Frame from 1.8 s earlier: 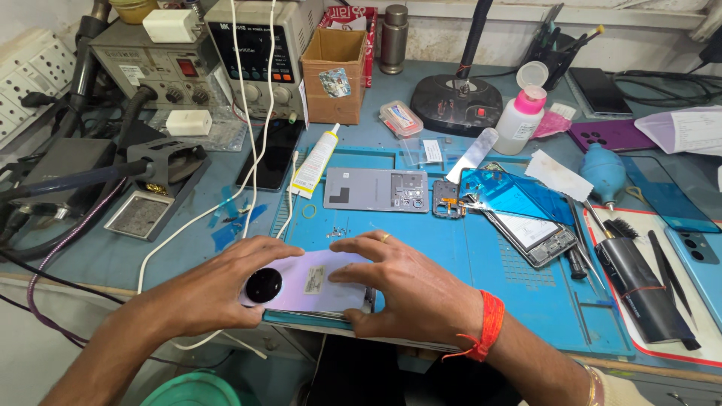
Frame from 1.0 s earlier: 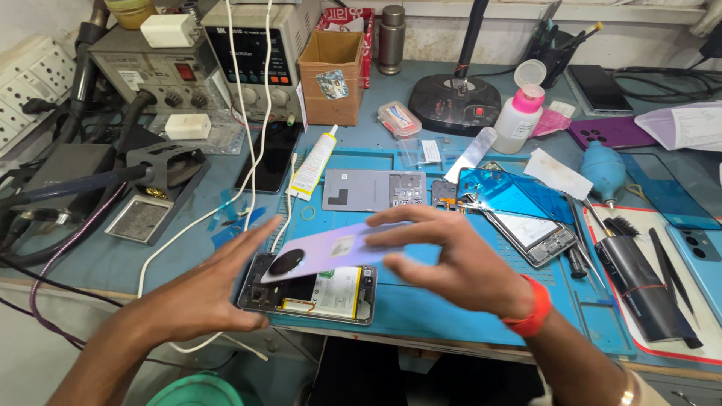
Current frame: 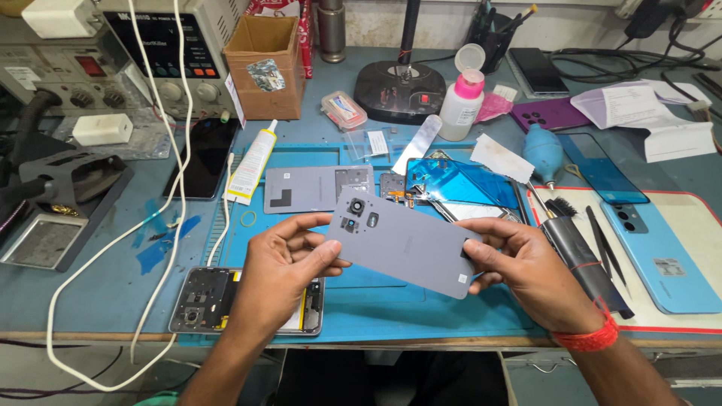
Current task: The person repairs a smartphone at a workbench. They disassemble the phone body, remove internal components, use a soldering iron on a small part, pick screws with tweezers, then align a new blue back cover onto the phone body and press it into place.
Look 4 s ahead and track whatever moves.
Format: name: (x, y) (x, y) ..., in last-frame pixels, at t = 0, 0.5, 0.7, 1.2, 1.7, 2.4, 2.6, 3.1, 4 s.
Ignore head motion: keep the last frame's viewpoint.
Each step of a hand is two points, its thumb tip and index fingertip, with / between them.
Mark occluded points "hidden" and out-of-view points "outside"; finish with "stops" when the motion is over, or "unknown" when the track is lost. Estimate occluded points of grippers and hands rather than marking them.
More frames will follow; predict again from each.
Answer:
lavender phone back cover with grey inner side: (402, 244) (412, 270) (416, 271) (397, 268) (395, 318) (401, 319) (412, 315) (406, 315) (407, 310)
black-wrapped tool with long thin metal tip: (581, 262) (581, 262) (581, 262) (581, 262) (576, 261) (635, 369) (577, 398) (578, 394) (572, 393)
left hand: (336, 246)/(335, 220) (355, 290)/(355, 226) (364, 295)/(358, 223) (378, 253)/(346, 199) (414, 271)/(415, 222) (446, 299)/(451, 279) (454, 306)/(459, 286) (446, 299)/(452, 283) (445, 291)/(449, 280)
right hand: (471, 243)/(452, 228) (469, 260)/(455, 244) (472, 263)/(459, 248) (481, 262)/(484, 235) (554, 246)/(574, 226) (625, 322)/(581, 318) (565, 403)/(550, 363) (559, 405)/(562, 371) (552, 404)/(552, 358)

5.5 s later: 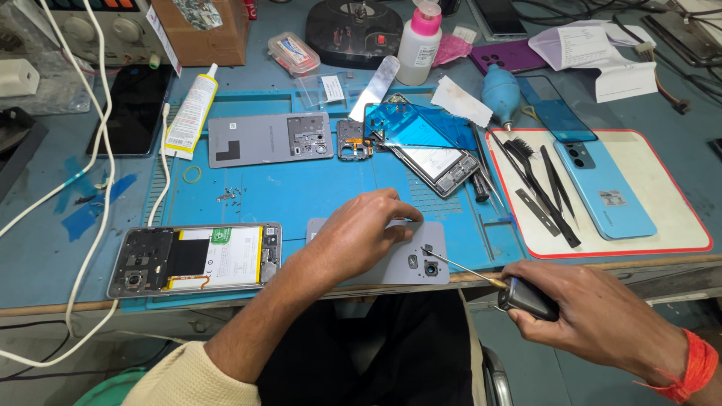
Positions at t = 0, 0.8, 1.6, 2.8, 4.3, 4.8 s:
black-wrapped tool with long thin metal tip: (530, 300) (533, 302) (539, 317) (534, 313) (517, 282) (531, 278)
left hand: (412, 235)/(418, 221) (410, 235)/(414, 222) (407, 232)/(415, 220) (406, 233)/(412, 220) (393, 261)/(389, 260) (334, 221)/(332, 221)
right hand: (510, 315)/(510, 279) (516, 321)/(509, 279) (523, 336)/(517, 292) (518, 330)/(510, 289) (501, 306)/(484, 256) (502, 302)/(494, 247)

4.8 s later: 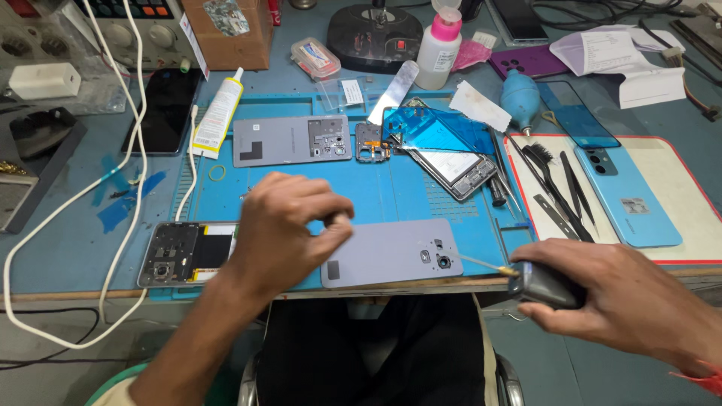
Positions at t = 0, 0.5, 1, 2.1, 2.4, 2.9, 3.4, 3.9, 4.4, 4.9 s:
lavender phone back cover with grey inner side: (390, 251) (390, 251) (390, 251) (371, 164) (353, 204) (359, 220) (378, 234) (378, 234) (383, 216) (369, 228)
black-wrapped tool with long thin metal tip: (548, 285) (586, 222) (571, 209) (558, 205) stops
left hand: (351, 221)/(349, 222) (178, 163)/(178, 155) (142, 181)/(141, 163) (375, 183)/(321, 127) (361, 220)/(315, 184) (362, 227)/(318, 187) (374, 235)/(328, 193) (373, 234)/(327, 194) (369, 225)/(324, 199) (333, 174)/(283, 111)
right hand: (517, 308)/(510, 253) (555, 219)/(574, 188) (544, 193)/(565, 166) (435, 254)/(448, 168) (380, 268)/(395, 173) (402, 262)/(404, 188) (498, 121)/(498, 112) (506, 98)/(513, 95) (422, 241)/(406, 167) (401, 273)/(378, 218)

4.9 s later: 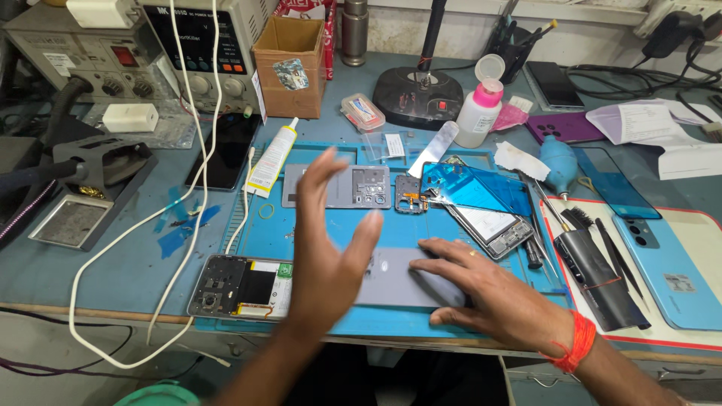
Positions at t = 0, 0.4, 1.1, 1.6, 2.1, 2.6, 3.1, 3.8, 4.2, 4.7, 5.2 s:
small clear plastic hinged box: (362, 113) (362, 113) (366, 118) (376, 115) (364, 223) (349, 221) (356, 223) (351, 222) (352, 219) stops
silver metal tweezers: (547, 256) (547, 256) (547, 256) (547, 256) (547, 256) (547, 256) (547, 256) (547, 256) (547, 256) (544, 255) (575, 246)
left hand: (373, 221)/(334, 161) (341, 110)/(383, 84) (348, 111)/(372, 100) (349, 132)/(367, 95) (347, 229)/(356, 206) (350, 225)/(348, 195) (350, 238)/(344, 161) (342, 244)/(336, 185) (341, 244)/(335, 186) (341, 232)/(333, 210) (335, 237)/(328, 229)
right hand: (428, 324)/(409, 265) (439, 306)/(436, 280) (434, 306)/(436, 289) (456, 276)/(461, 253) (374, 234)/(376, 216) (377, 233)/(369, 208) (387, 203)/(393, 197) (428, 181)/(423, 164) (550, 231)/(560, 221) (535, 251)/(543, 243) (574, 272)/(573, 264)

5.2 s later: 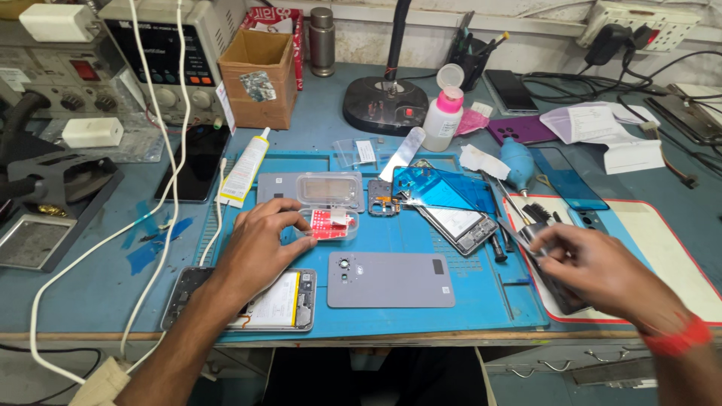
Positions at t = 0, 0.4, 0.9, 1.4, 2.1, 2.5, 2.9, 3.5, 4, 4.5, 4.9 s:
red sheet of small dot stickers: (327, 224) (327, 224) (327, 224) (327, 224) (327, 224) (327, 224) (327, 224) (325, 218) (324, 211) (329, 207) (339, 210)
silver metal tweezers: (536, 239) (578, 185) (402, 210) (381, 182) (367, 188) (378, 185) (387, 187) (388, 183) (395, 188) (409, 191) (430, 186)
left hand: (312, 245)/(304, 237) (311, 243)/(307, 238) (317, 244)/(312, 229) (320, 245)/(315, 232) (321, 243)/(316, 230) (321, 244)/(318, 224) (323, 244)/(333, 214) (324, 243)/(334, 218) (321, 244)/(326, 225) (317, 242)/(312, 225) (306, 233)/(296, 219)
right hand: (539, 264)/(537, 257) (586, 246)/(569, 204) (406, 243)/(390, 224) (354, 202)/(357, 196) (347, 205)/(350, 198) (359, 200)/(364, 195) (363, 202)/(372, 197) (364, 193)/(367, 192) (363, 195)/(367, 190) (376, 195)/(382, 188) (403, 188)/(404, 187)

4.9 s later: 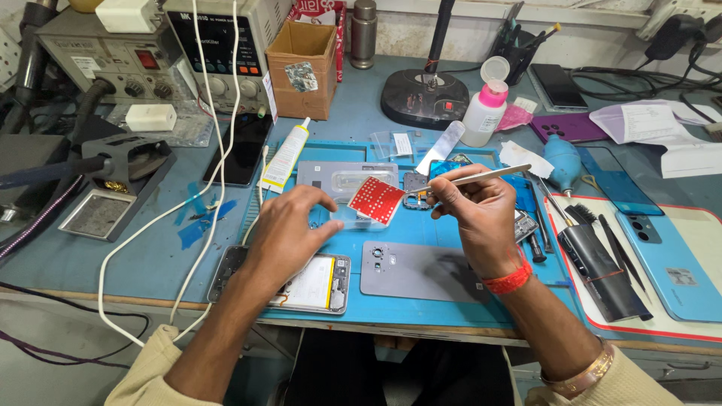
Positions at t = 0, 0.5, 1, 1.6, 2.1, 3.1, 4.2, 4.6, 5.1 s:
red sheet of small dot stickers: (376, 200) (387, 229) (398, 241) (392, 238) (393, 239) (395, 240) (395, 241) (394, 242) (328, 190)
silver metal tweezers: (472, 179) (471, 196) (451, 211) (485, 207) (499, 227) (494, 228) (494, 237) (494, 233) (510, 226)
left hand: (339, 222)/(330, 208) (408, 229)/(409, 224) (418, 241)/(425, 222) (412, 233)/(416, 224) (410, 231)/(419, 222) (414, 235)/(420, 225) (413, 234)/(420, 221) (412, 235)/(419, 222) (351, 188)/(358, 170)
right hand: (439, 182)/(439, 182) (451, 202)/(448, 204) (448, 209)/(437, 219) (477, 204)/(468, 209) (457, 229)/(465, 221) (449, 230)/(460, 223) (444, 233)/(456, 226) (445, 231)/(457, 226) (463, 223)/(473, 219)

